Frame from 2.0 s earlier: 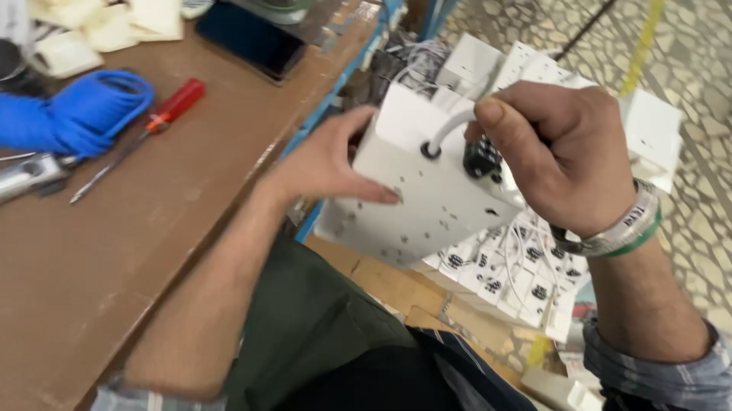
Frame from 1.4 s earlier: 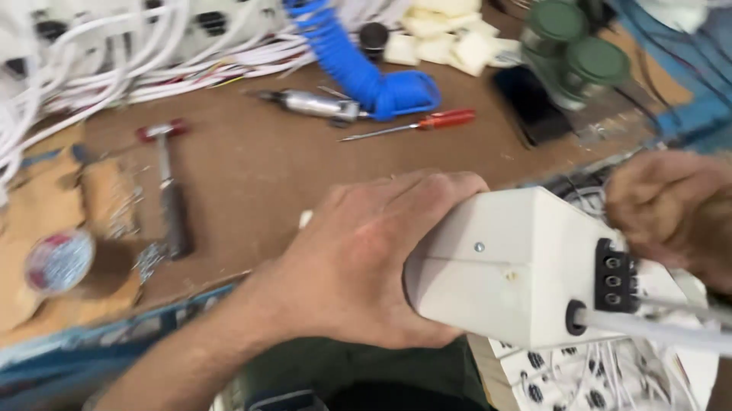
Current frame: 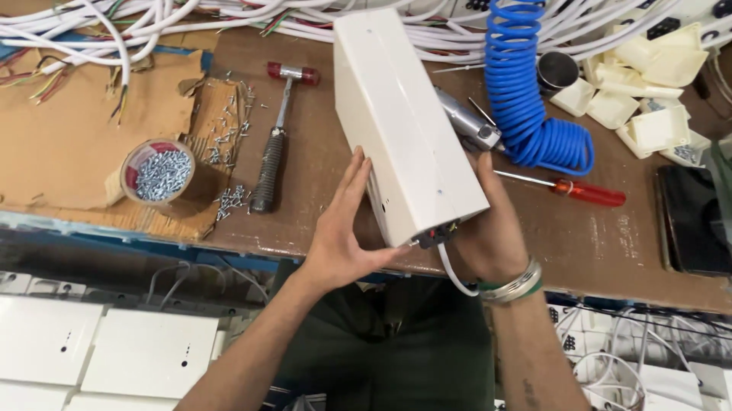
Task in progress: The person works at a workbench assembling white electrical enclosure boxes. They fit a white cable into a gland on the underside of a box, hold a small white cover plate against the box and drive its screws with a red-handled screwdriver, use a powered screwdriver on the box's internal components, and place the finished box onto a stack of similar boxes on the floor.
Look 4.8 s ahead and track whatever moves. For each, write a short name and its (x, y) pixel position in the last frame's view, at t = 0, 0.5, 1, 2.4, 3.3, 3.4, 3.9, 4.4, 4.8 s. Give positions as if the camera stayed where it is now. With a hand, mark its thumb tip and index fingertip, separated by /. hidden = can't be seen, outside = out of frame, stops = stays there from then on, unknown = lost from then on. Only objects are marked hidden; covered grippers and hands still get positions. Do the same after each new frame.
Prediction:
white electrical enclosure box: (403, 131) (401, 117) (398, 123) (394, 111) stops
small white cover plate: (573, 97) (573, 97) (573, 97) (444, 263) (435, 265) (408, 250) (419, 257) (409, 250) (355, 233)
left hand: (402, 248)/(360, 155) (394, 241)/(360, 155) (399, 244)/(362, 158) (442, 294)/(439, 260) (411, 290)/(411, 259) (394, 274)/(396, 250) (362, 257)/(403, 249) (344, 275)/(350, 269) (243, 202)/(238, 194)
right hand: (488, 154)/(439, 140) (476, 192)/(443, 166) (594, 111)/(590, 107) (478, 281)/(471, 253) (447, 288)/(457, 251) (431, 285)/(439, 251) (433, 270)/(440, 236) (404, 261)/(394, 240) (358, 245)/(338, 215)

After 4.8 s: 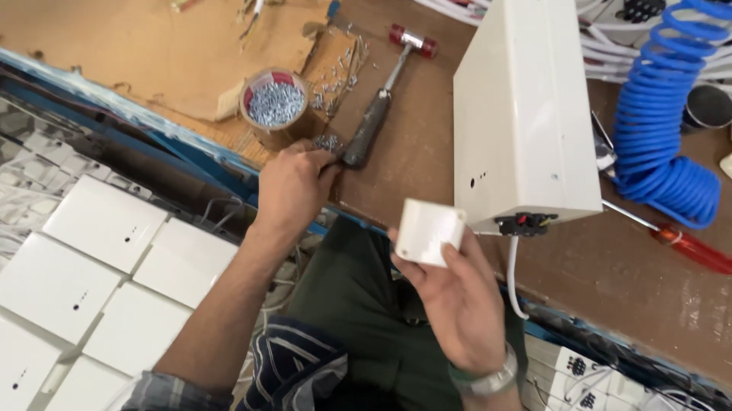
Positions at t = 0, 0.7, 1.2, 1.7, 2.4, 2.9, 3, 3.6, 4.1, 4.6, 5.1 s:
small white cover plate: (430, 233) (386, 199) (391, 197) (382, 203) (372, 197) (372, 198) (372, 197) (377, 190) (375, 190) (374, 197) (409, 253)
small silver screw: hidden hidden hidden (392, 177) (391, 174) (391, 175) (392, 174) (397, 168) (394, 169) (395, 174) (433, 235)
small silver screw: hidden hidden hidden hidden hidden hidden hidden (352, 211) (361, 211) (366, 220) (391, 273)
left hand: (339, 169)/(337, 161) (382, 184)/(373, 179) (386, 188)/(375, 176) (389, 177)/(376, 173) (308, 175)/(305, 170) (311, 174)/(308, 173) (312, 175)/(308, 175) (341, 210)/(342, 201) (354, 214)/(355, 208) (361, 209)/(354, 190) (399, 245)/(408, 240)
right hand: (452, 243)/(435, 209) (395, 207)/(386, 179) (392, 206)/(386, 176) (396, 206)/(390, 173) (400, 201)/(388, 171) (398, 201)/(388, 172) (398, 201)/(388, 172) (402, 196)/(395, 165) (400, 196)/(395, 162) (402, 205)/(395, 172) (423, 281)/(439, 244)

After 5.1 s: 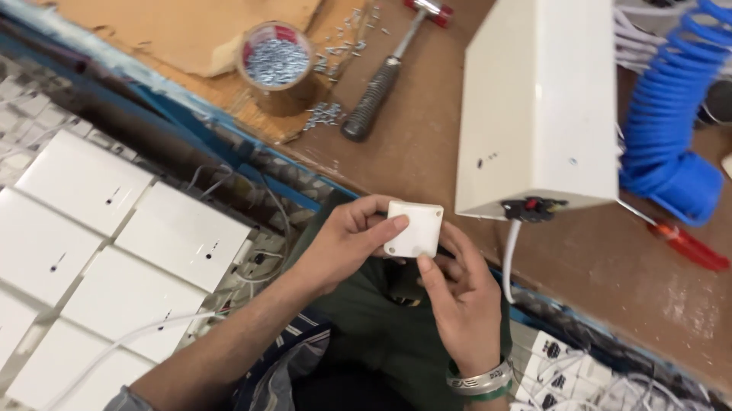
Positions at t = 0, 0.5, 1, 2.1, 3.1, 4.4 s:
small white cover plate: (413, 229) (480, 287) (470, 289) (512, 255) (545, 214) (542, 209)
red-handled screwdriver: (655, 226) (655, 226) (655, 226) (548, 383) (561, 360) (550, 353)
small silver screw: (438, 212) hidden hidden (546, 252) (578, 227) (577, 223)
left hand: (401, 220)/(411, 215) (460, 282)/(473, 287) (460, 267)/(486, 293) (511, 244)/(520, 254) (555, 218)/(544, 223) (534, 210)/(535, 221)
right hand: (425, 259)/(442, 222) (452, 299)/(517, 268) (618, 275)/(631, 264) outside (562, 410)/(575, 393) (567, 390)/(544, 396)

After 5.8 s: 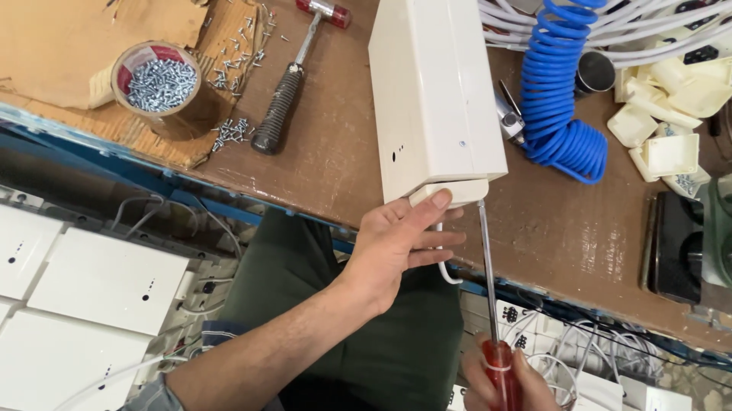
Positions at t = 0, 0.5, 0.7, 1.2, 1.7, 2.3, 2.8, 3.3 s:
small white cover plate: (450, 193) (451, 194) (456, 201) (462, 205) (442, 199) (439, 199) (438, 200) (458, 203)
red-handled screwdriver: (493, 320) (490, 318) (479, 327) (444, 327) (460, 319) (459, 316) (461, 318) (456, 327)
left hand: (437, 197)/(447, 208) (437, 199)/(449, 207) (426, 195)/(449, 206) (432, 206)/(450, 215) (445, 225)/(446, 207) (434, 224)/(444, 207) (430, 225)/(446, 209) (438, 254)/(454, 263)
right hand: (508, 353)/(477, 345) (511, 348)/(482, 351) (490, 359)/(470, 362) (450, 353)/(449, 357) (461, 349)/(476, 340) (463, 342)/(467, 340) (473, 345)/(474, 345) (480, 358)/(441, 358)

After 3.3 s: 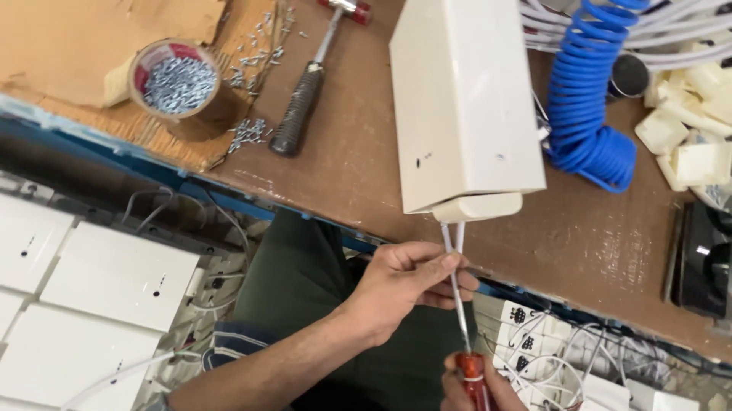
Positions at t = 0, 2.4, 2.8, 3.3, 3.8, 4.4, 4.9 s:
red-handled screwdriver: (463, 329) (435, 326) stops
small silver screw: (444, 224) (428, 221) (424, 221) stops
left hand: (449, 257)/(465, 265) (443, 247)/(454, 261) (441, 240)/(449, 259) (438, 235)/(448, 253) (441, 231)/(451, 250) (440, 229)/(451, 242) (441, 230)/(449, 242)
right hand: (488, 361)/(448, 361) (449, 361)/(414, 377) (447, 360)/(419, 379) (454, 366)/(416, 370) unknown

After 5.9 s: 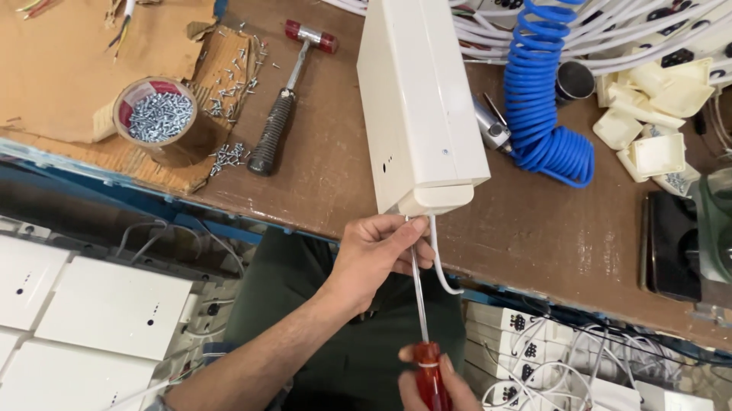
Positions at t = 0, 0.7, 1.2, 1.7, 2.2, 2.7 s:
red-handled screwdriver: (422, 322) (454, 344) (490, 326) (488, 323) stops
left hand: (416, 224)/(426, 236) (448, 247)/(463, 260) (467, 218)/(486, 233) (466, 220)/(480, 233) stops
right hand: (439, 361)/(406, 354) (461, 372)/(436, 355) (497, 371)/(510, 341) (492, 380)/(496, 342) (502, 380)/(478, 344) (509, 367)/(468, 358)

